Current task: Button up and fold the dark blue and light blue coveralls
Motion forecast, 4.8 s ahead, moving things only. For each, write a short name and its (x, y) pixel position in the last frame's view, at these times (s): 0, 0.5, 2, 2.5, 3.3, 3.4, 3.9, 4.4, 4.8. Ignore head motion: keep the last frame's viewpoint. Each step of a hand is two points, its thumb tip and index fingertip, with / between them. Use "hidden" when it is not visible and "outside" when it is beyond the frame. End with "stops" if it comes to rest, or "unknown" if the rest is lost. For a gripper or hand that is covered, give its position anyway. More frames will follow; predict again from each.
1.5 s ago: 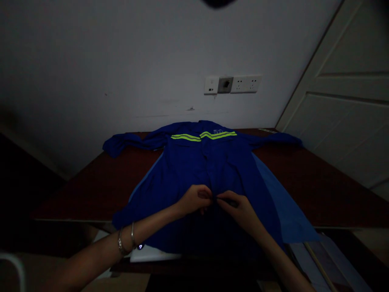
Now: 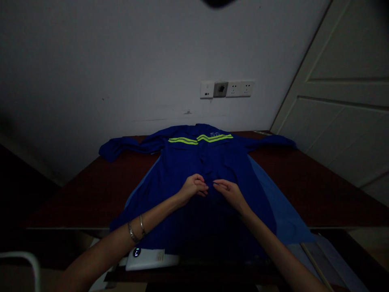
left hand: (210, 188)/(204, 181) (212, 195)/(206, 184) (212, 187)/(205, 182) (211, 187)/(203, 184) (210, 187)/(201, 186) (210, 187)/(202, 186) (209, 187)/(200, 183) (208, 175)/(199, 173) (209, 177)/(201, 174)
right hand: (214, 185)/(212, 184) (215, 186)/(214, 186) (214, 202)/(207, 201) (215, 191)/(213, 193) (215, 193)/(213, 195) (214, 194)/(213, 195) (214, 192)/(212, 189) (212, 181)/(209, 181) (212, 181)/(208, 182)

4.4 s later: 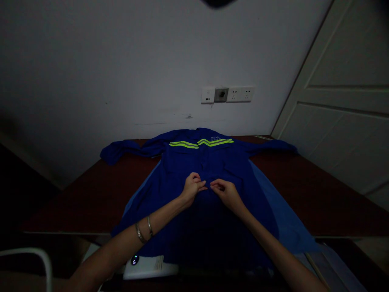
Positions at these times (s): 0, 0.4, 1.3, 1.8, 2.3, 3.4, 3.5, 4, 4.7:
dark blue coveralls with reflective stripes: (206, 177) (206, 177) (206, 177) (206, 176) (205, 177) (208, 168) (207, 169) (208, 170) (207, 166)
left hand: (209, 180)/(199, 178) (209, 182)/(202, 178) (206, 181)/(198, 175) (204, 176)/(198, 169) (206, 173)/(201, 167) (217, 190)/(212, 183) (222, 205)/(214, 188) (207, 181)/(206, 178) (204, 173)/(213, 170)
right hand: (212, 186)/(210, 186) (212, 186)/(209, 187) (211, 182)/(208, 183) (208, 177)/(208, 179) (208, 174)/(206, 173) (218, 186)/(216, 184) (218, 181)/(217, 178) (219, 167)/(217, 165) (214, 158)/(212, 156)

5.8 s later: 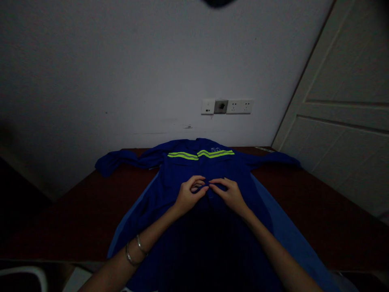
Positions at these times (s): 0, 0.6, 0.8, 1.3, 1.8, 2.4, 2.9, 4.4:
left hand: (206, 189)/(206, 181) (202, 183)/(205, 183) (203, 187)/(208, 185) (204, 192)/(209, 190) (206, 188)/(207, 189) (206, 188)/(207, 189) (206, 188)/(208, 187) (204, 186)/(195, 183)
right hand: (212, 186)/(209, 184) (218, 180)/(216, 168) (215, 180)/(215, 181) (212, 184)/(212, 183) (211, 185)/(211, 183) (213, 186)/(211, 187) (211, 188)/(211, 186) (212, 194)/(206, 190)

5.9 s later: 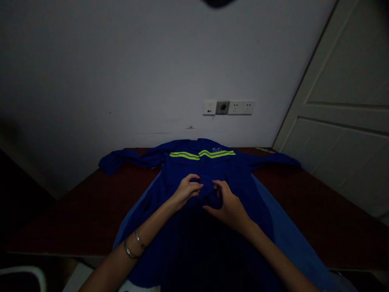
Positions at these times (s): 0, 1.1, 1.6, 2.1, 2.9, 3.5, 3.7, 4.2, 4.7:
dark blue coveralls with reflective stripes: (208, 185) (207, 190) (202, 186) (201, 182) stops
left hand: (204, 185)/(200, 179) (149, 238)/(151, 237) (106, 256)/(105, 254) (164, 186)/(168, 187) (182, 162)/(184, 162) (183, 156)/(183, 160) stops
right hand: (208, 205)/(212, 183) (247, 248)/(234, 225) unknown

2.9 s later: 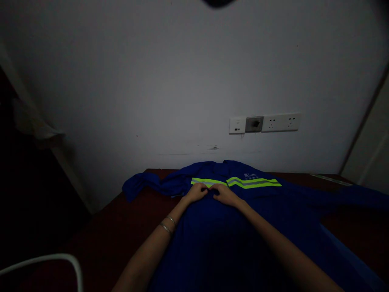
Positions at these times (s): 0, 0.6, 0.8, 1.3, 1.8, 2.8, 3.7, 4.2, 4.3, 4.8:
left hand: (207, 191)/(210, 191) (208, 183)/(208, 188) (207, 182)/(206, 188) (207, 182)/(203, 189) (208, 182)/(205, 189) (209, 185)/(211, 184) (211, 185)/(209, 188) (211, 186)/(209, 187) stops
right hand: (215, 195)/(209, 189) (212, 186)/(211, 187) (210, 194)/(207, 192) (212, 195)/(212, 196) (212, 192)/(212, 193) (213, 188)/(214, 190) (213, 189)/(213, 190) (212, 190)/(213, 193) (213, 191)/(213, 195) (214, 184)/(215, 192)

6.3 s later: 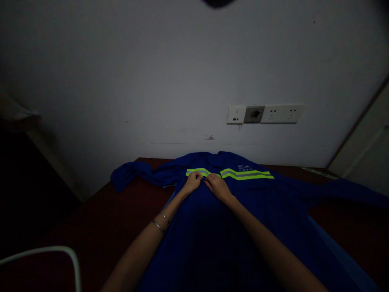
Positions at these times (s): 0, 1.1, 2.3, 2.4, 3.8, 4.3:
left hand: (201, 177)/(203, 179) (204, 182)/(207, 178) (201, 194)/(200, 177) (200, 196)/(199, 177) (255, 189)/(256, 188) (250, 181)/(251, 185)
right hand: (206, 182)/(206, 182) (208, 181)/(206, 181) (219, 178)/(215, 175) (222, 179)/(218, 173) (267, 191)/(259, 190) (268, 188)/(260, 182)

